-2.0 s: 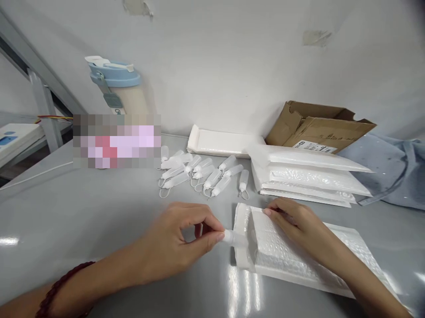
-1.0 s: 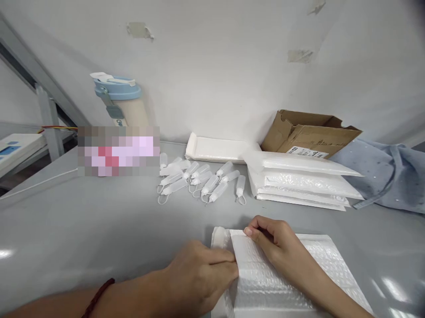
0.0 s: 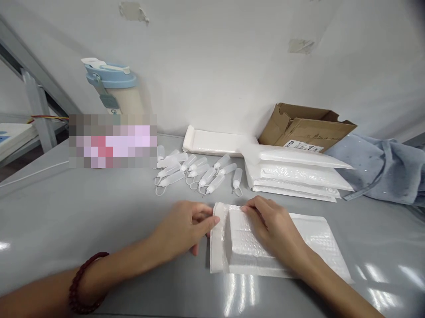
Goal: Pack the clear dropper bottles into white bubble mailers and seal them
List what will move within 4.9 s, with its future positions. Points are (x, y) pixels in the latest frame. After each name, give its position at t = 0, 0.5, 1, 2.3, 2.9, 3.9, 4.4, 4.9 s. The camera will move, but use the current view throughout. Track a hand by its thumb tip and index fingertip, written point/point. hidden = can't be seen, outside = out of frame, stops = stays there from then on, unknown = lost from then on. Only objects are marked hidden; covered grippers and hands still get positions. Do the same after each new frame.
white bubble mailer: (279, 242) (274, 238) (279, 239) (308, 220) (322, 222) stops
white bubble mailer: (221, 141) (221, 141) (221, 141) (221, 141) (226, 144) (190, 180) (260, 246) (271, 257)
left hand: (218, 218)/(214, 226) (212, 216)/(203, 231) (220, 245)/(223, 245) (276, 215)/(263, 225) (214, 151)/(213, 146) (159, 171)/(175, 167) (212, 253)/(222, 235) (230, 253)/(233, 241)
right hand: (248, 204)/(248, 216) (234, 245)/(229, 246) (226, 275)/(222, 235) (316, 189)/(306, 187) (289, 193)/(285, 200) (285, 196)/(280, 197) (261, 215)/(261, 217) (264, 230)/(262, 217)

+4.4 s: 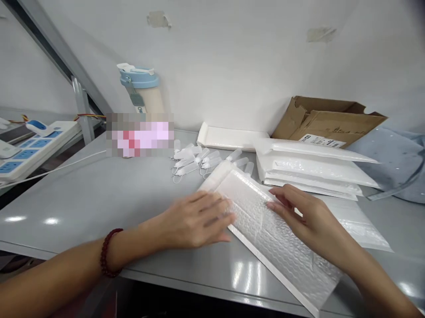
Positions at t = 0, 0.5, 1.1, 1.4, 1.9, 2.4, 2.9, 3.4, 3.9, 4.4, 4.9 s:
white bubble mailer: (269, 231) (280, 241) (309, 232) (308, 231) (303, 232) (298, 232) (297, 230) (294, 227) (293, 235) (303, 237) (304, 238)
clear dropper bottle: (227, 175) (227, 175) (227, 170) (223, 178) (221, 200) (241, 214) hidden hidden hidden hidden hidden
clear dropper bottle: (219, 169) (219, 169) (219, 169) (219, 169) (219, 169) (219, 169) (218, 169) (229, 205) hidden hidden hidden
clear dropper bottle: (240, 164) (240, 164) (240, 164) (240, 164) (240, 164) (240, 164) (240, 164) (240, 164) (240, 164) (240, 164) (239, 205)
left hand: (224, 233)/(233, 218) (240, 233)/(243, 224) (239, 174)/(226, 184) (226, 182)/(216, 185) (217, 204)/(215, 203) (232, 210)/(241, 207) (209, 175)/(207, 182) (220, 202)/(214, 210) (235, 168)/(234, 169) (243, 175)/(237, 179) (232, 216)/(228, 215)
right hand: (271, 203)/(272, 206) (274, 215)/(272, 204) (269, 229)/(261, 189) (257, 231)/(257, 184) (255, 228)/(254, 184) (255, 228)/(252, 186) (259, 225)/(258, 186) (251, 224)/(251, 184) (247, 230)/(244, 190) (256, 232)/(251, 190) (251, 229)/(250, 188)

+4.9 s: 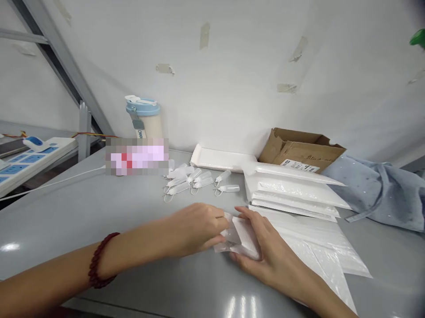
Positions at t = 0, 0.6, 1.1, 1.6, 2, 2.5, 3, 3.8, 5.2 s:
white bubble mailer: (286, 261) (274, 263) (275, 263) (262, 255) (263, 251) (267, 256) (260, 252) (271, 255) (327, 234)
left hand: (219, 237)/(216, 237) (222, 241)/(218, 256) (225, 242)/(228, 255) (209, 224)/(193, 233) (209, 232)/(218, 239) (207, 245)/(224, 229) (209, 217)/(214, 212) (206, 258)/(223, 225) (241, 180)/(234, 186)
right hand: (238, 251)/(237, 209) (253, 224)/(254, 241) (256, 226)/(251, 236) (229, 242)/(221, 232) (222, 248)/(216, 229) (218, 259)/(222, 217) (215, 265)/(213, 223) (243, 255)/(230, 233) (262, 257)/(254, 272)

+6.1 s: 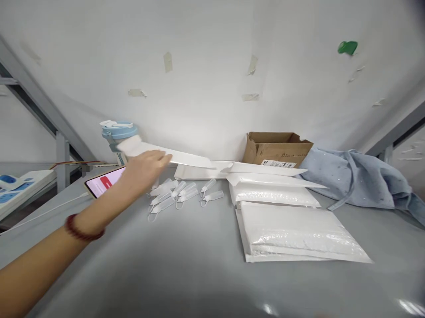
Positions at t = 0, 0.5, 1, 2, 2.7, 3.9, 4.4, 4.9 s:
white bubble mailer: (169, 155) (213, 229) (222, 234) (234, 243) (236, 241) (209, 263) (205, 261) (210, 260)
clear dropper bottle: (214, 196) (214, 196) (214, 196) (215, 194) (164, 238) (161, 253) hidden hidden
left hand: (154, 164)/(169, 162) (171, 225)/(189, 217) (191, 264)/(201, 256) (210, 199)/(214, 197) (155, 240)/(165, 239) (150, 235)/(165, 240) (169, 240)/(180, 234) (178, 247)/(176, 267)

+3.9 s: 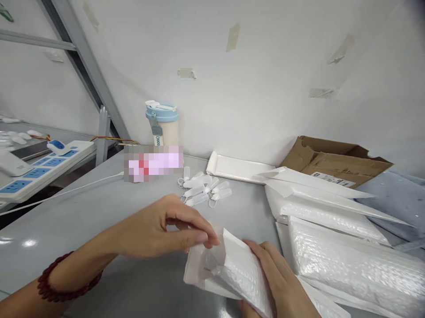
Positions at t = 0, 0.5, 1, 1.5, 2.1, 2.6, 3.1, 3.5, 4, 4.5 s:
white bubble mailer: (256, 283) (254, 281) (256, 278) (250, 274) (256, 278) (258, 271) (251, 284) (249, 292) (255, 281) (236, 266)
clear dropper bottle: (197, 200) (197, 200) (197, 200) (197, 192) (202, 190) (214, 207) (226, 229) hidden hidden hidden
left hand: (209, 242)/(224, 252) (217, 246)/(229, 243) (225, 256)/(223, 279) (203, 196)/(209, 177) (204, 192)/(208, 181) (218, 209)/(216, 188) (226, 232)/(232, 237) (225, 242)/(229, 250) (243, 253)/(236, 285) (166, 206)/(160, 199)
right hand: (249, 296)/(240, 244) (249, 284)/(242, 238) (249, 287)/(246, 238) (246, 280)/(245, 237) (245, 276)/(243, 239) (249, 267)/(251, 232) (255, 256)/(246, 237) (255, 247)/(253, 262) (255, 247)/(252, 260) (256, 243)/(254, 253)

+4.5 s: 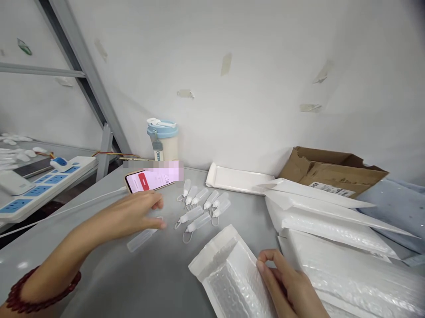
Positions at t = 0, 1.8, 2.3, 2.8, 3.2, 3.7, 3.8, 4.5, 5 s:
white bubble mailer: (239, 287) hidden hidden (239, 295) (233, 309) (273, 315) outside (254, 311) outside
clear dropper bottle: (191, 215) (191, 215) (193, 214) (187, 208) (189, 206) (192, 204) (187, 216) (180, 211) (180, 211)
left hand: (166, 222)/(160, 214) (217, 273)/(215, 287) (193, 215)/(193, 216) (185, 223)/(180, 228) (215, 278)/(213, 302) (182, 201)/(180, 204) (181, 213)/(179, 217) (224, 296)/(214, 308) (233, 270)/(226, 296)

